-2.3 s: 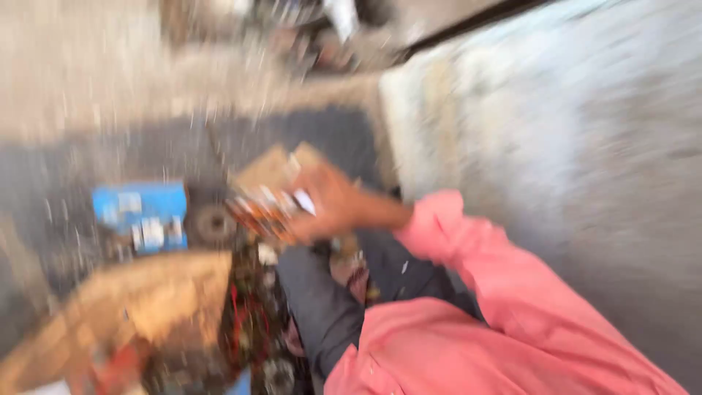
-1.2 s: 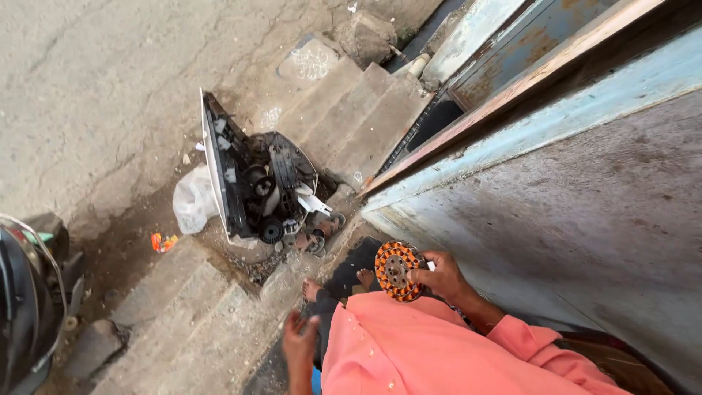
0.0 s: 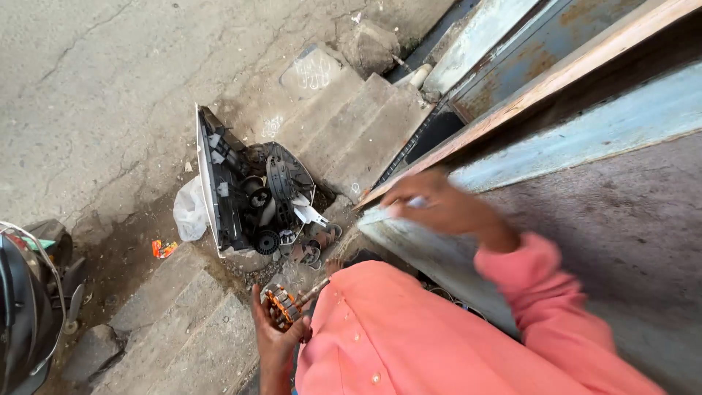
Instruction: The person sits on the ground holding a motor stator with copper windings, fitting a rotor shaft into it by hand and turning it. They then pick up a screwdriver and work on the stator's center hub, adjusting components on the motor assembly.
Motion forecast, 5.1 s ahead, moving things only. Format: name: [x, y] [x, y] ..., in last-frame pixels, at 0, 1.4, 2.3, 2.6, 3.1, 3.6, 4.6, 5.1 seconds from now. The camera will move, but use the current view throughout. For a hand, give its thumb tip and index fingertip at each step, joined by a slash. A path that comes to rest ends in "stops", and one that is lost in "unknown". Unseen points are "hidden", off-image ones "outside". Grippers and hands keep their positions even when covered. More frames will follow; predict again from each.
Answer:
motor stator with copper windings: [282, 308] [373, 352] [372, 341] [372, 342] [365, 341] [366, 349] stops
left hand: [308, 315]/[255, 284] outside/[375, 301] outside/[372, 294] outside/[375, 296] [350, 351]/[369, 334] [357, 349]/[370, 334] [363, 361]/[380, 343] [363, 354]/[373, 341]
right hand: [390, 214]/[383, 205] [400, 361]/[370, 288] [396, 348]/[374, 281] [395, 346]/[375, 282] [380, 348]/[359, 286] [381, 356]/[359, 293] stops

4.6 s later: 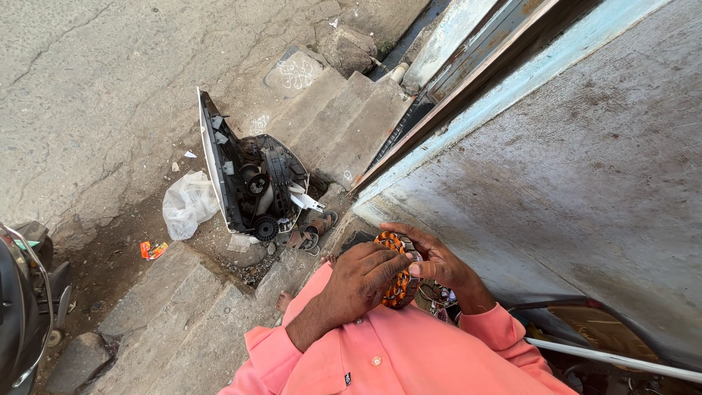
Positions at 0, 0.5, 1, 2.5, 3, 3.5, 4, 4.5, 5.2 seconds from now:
motor stator with copper windings: [397, 270] [396, 271] [388, 278] [380, 272] stops
left hand: [392, 280]/[410, 254] [391, 276]/[403, 257] [380, 277]/[390, 260] [377, 272]/[372, 264] [363, 265]/[370, 253] [373, 280]/[376, 262] [381, 272]/[383, 283] [375, 270]/[375, 261] [378, 273]/[376, 267]
right hand: [413, 272]/[384, 229] [412, 273]/[384, 228] [403, 277]/[374, 236] [396, 276]/[369, 235] stops

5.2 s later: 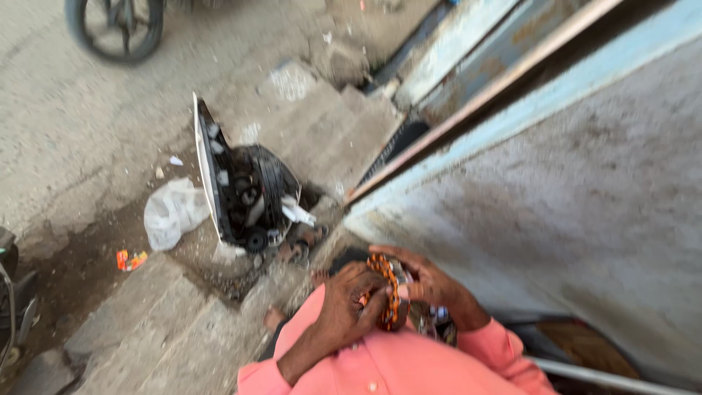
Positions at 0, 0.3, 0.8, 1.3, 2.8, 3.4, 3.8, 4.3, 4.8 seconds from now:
left hand: [383, 291]/[381, 286] [383, 285]/[385, 292] [366, 299]/[378, 273] [378, 291]/[376, 285] [382, 297]/[381, 281] [378, 283]/[380, 297] [374, 281]/[371, 284] [376, 302]/[384, 280] [384, 279]/[383, 291]

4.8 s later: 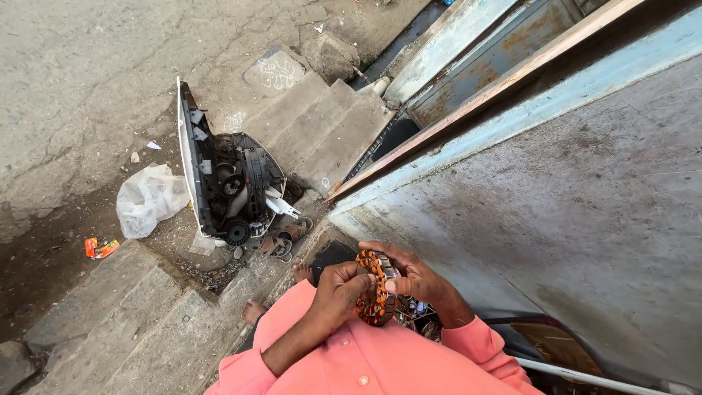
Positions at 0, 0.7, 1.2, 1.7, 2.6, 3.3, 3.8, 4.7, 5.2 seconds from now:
motor stator with copper windings: [375, 287] [376, 289] [375, 289] [375, 289] [378, 291] [377, 292] [376, 295] [370, 262] [394, 273]
left hand: [371, 277]/[370, 289] [367, 298]/[374, 278] [369, 276]/[365, 292] [365, 298]/[373, 274] [369, 305]/[377, 281] [368, 281]/[362, 290] [366, 298]/[370, 279] [376, 271]/[370, 260] [394, 275]/[388, 278]
right hand: [390, 288]/[363, 248] [391, 291]/[363, 250] [388, 291]/[361, 250] [389, 291]/[362, 250] [392, 292]/[364, 252] [392, 295]/[363, 252] [389, 296]/[361, 254] [399, 272]/[345, 238] [425, 266]/[362, 265]

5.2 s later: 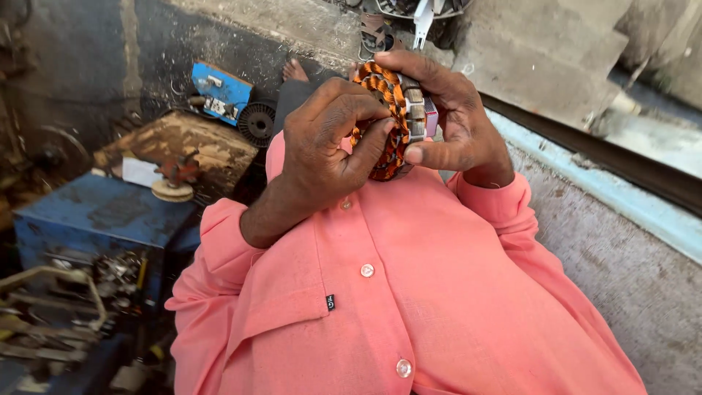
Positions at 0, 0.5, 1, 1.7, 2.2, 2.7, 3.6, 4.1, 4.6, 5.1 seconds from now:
motor stator with copper windings: [389, 118] [381, 172] [359, 222] [353, 247] [355, 237] [356, 240] [355, 238] [357, 233] [352, 244] [357, 238]
left hand: [387, 121]/[380, 112] [376, 176]/[376, 144] [357, 236]/[355, 224] [358, 273]/[344, 239] [360, 240]/[349, 228] [354, 238]/[344, 236] [356, 244]/[348, 237] [351, 230]/[355, 227] [351, 253]/[337, 247] [350, 232]/[345, 235]
right hand: [413, 160]/[387, 67] [413, 201]/[376, 118] [392, 241]/[339, 176] [386, 256]/[325, 205] [385, 251]/[327, 200] [387, 250]/[326, 202] [386, 249]/[328, 198] [387, 250]/[323, 201] [386, 251]/[327, 203] [386, 255]/[328, 204]

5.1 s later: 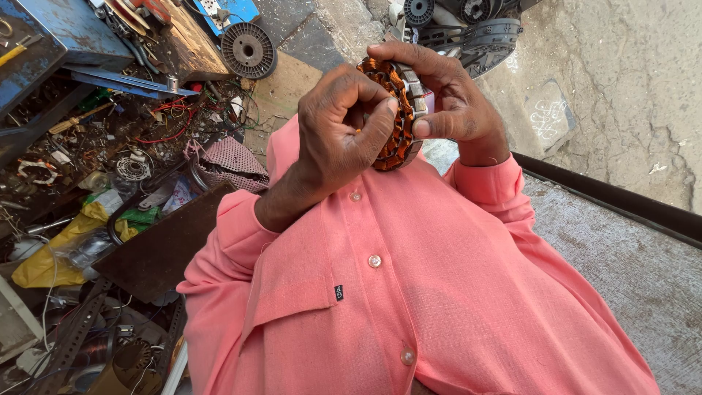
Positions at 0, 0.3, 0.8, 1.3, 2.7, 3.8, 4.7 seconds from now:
left hand: [387, 103]/[380, 104] [375, 100]/[379, 85] [387, 117]/[398, 91] [382, 118]/[396, 87] [384, 122]/[394, 88] [395, 108]/[394, 96] [390, 107]/[403, 97]

